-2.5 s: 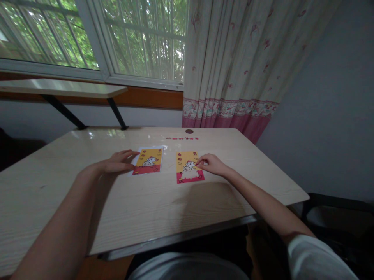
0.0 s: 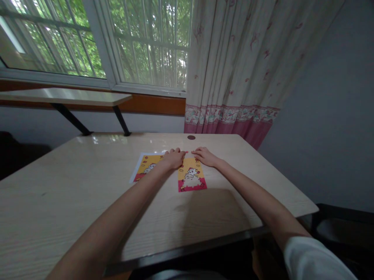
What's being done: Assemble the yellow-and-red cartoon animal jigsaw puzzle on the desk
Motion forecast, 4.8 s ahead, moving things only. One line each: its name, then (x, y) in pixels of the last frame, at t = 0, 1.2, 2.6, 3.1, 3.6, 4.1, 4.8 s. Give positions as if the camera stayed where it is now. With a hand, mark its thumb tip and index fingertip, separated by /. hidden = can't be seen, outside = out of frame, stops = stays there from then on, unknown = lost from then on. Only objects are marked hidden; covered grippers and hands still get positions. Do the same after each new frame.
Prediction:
red jigsaw piece with dark markings: hidden (200, 165) (192, 168) (193, 168) (193, 170) (194, 169) (199, 179)
left hand: (184, 157)/(186, 153) (186, 171)/(189, 174) (190, 168)/(189, 169) (190, 168)/(190, 170) (193, 172)/(192, 173) (192, 171)/(192, 172) (178, 173)/(181, 172)
right hand: (194, 156)/(191, 153) (200, 166)/(200, 164) (195, 171)/(194, 166) (196, 170)/(195, 166) (196, 173)/(193, 165) (196, 172)/(195, 166) (199, 183)/(198, 178)

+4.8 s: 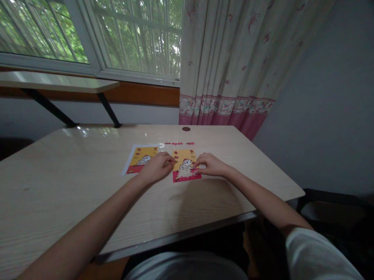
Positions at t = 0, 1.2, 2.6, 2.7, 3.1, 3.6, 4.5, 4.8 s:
red jigsaw piece with dark markings: (194, 170) (180, 172) (179, 172) (179, 171) hidden hidden hidden hidden
red and white jigsaw piece: (188, 143) (188, 143) (188, 143) (188, 143) (188, 143) (189, 145) (190, 160) (196, 155)
left hand: (172, 164)/(175, 164) (174, 167)/(175, 164) (173, 172)/(180, 176) (172, 172)/(181, 175) (173, 168)/(179, 169) (172, 168)/(179, 168) (188, 161)/(188, 163) (184, 158)/(184, 157)
right hand: (194, 173)/(193, 169) (183, 174)/(181, 170) (195, 168)/(193, 164) (195, 167)/(193, 163) (192, 146)/(189, 143) (190, 147)/(189, 145) (193, 163)/(190, 157) (196, 157)/(194, 153)

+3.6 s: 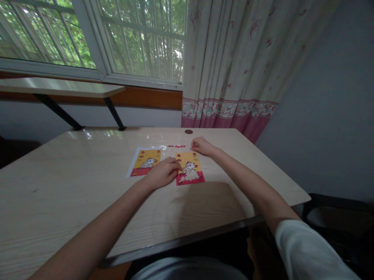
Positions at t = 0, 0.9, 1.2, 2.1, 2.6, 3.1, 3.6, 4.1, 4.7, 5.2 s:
red and white jigsaw piece: (192, 148) (193, 163) (200, 158) (196, 171) (196, 173) stops
left hand: (176, 171)/(182, 171) (191, 164)/(191, 166) (187, 161)/(187, 160) (178, 165)/(177, 163) (178, 168)/(178, 166) stops
right hand: (193, 150)/(192, 148) (196, 166)/(194, 160) (200, 160)/(198, 156) (197, 175)/(195, 169) (195, 175)/(195, 173) (199, 173)/(195, 171) (200, 177)/(197, 175) (181, 150)/(180, 150) (173, 151)/(171, 151) (175, 152)/(172, 152)

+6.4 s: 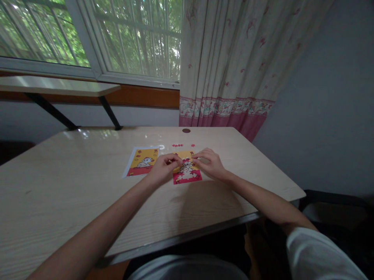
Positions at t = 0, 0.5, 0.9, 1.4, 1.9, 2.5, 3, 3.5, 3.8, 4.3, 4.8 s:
red jigsaw piece with dark edge: (187, 160) (190, 162) (186, 172) stops
left hand: (181, 162)/(182, 165) (180, 163)/(182, 164) (175, 172)/(179, 173) (177, 175)/(185, 175) (179, 176)/(182, 177) (175, 173)/(185, 173) (175, 170)/(178, 165) (177, 170)/(178, 165) (175, 173)/(178, 165) stops
right hand: (193, 161)/(192, 160) (195, 162)/(194, 161) (191, 171)/(192, 171) (191, 172)/(191, 171) (192, 175)/(191, 175) (192, 175)/(191, 175) (195, 169)/(193, 162) (195, 169)/(193, 162) (196, 174)/(192, 162) (197, 174)/(193, 162) (181, 146)/(178, 146)

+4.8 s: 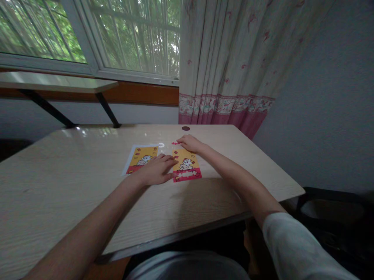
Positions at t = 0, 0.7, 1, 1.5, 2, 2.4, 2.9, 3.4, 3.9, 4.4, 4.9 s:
red jigsaw piece: (174, 143) (174, 143) (174, 143) (173, 144) (186, 150) (185, 160) (185, 158) (185, 159) (185, 167) (182, 174) (182, 175)
left hand: (176, 174)/(178, 163) (174, 176)/(178, 163) (174, 176)/(178, 163) (174, 176)/(178, 163) (176, 167)/(178, 161) (181, 163)/(184, 164) (183, 161)/(183, 162) (181, 159)/(181, 162) (170, 166)/(175, 167) (169, 173)/(178, 177) (170, 173)/(178, 179)
right hand: (181, 144)/(177, 144) (185, 146)/(182, 146) (184, 145)/(180, 144) (174, 145)/(174, 145) (187, 152)/(183, 151) (187, 159)/(186, 157) (187, 159)/(189, 158) (188, 160)/(188, 159) (188, 168)/(188, 168) (186, 174)/(186, 174) (188, 176)/(187, 177)

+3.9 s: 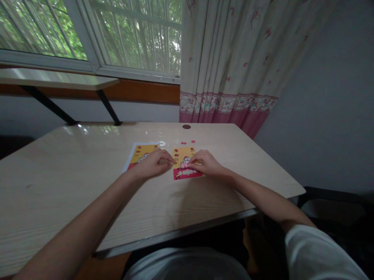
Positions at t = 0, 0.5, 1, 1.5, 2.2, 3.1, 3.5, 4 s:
red jigsaw piece: (185, 165) (183, 172) stops
small red jigsaw piece: (193, 142) (193, 142) (193, 142) (193, 142) (193, 142) (202, 147) (189, 156) (187, 159)
left hand: (170, 164)/(175, 165) (170, 171)/(179, 175) (171, 171)/(178, 177) (168, 169)/(177, 173) (173, 171)/(183, 177) (175, 169)/(185, 171) (185, 161)/(185, 162) (182, 160)/(184, 162)
right hand: (188, 167)/(189, 166) (187, 172)/(187, 173) (188, 174)/(187, 175) (189, 175)/(187, 175) (200, 149)/(197, 146) (201, 151)/(200, 147) (189, 159)/(187, 156) (190, 160)/(188, 156)

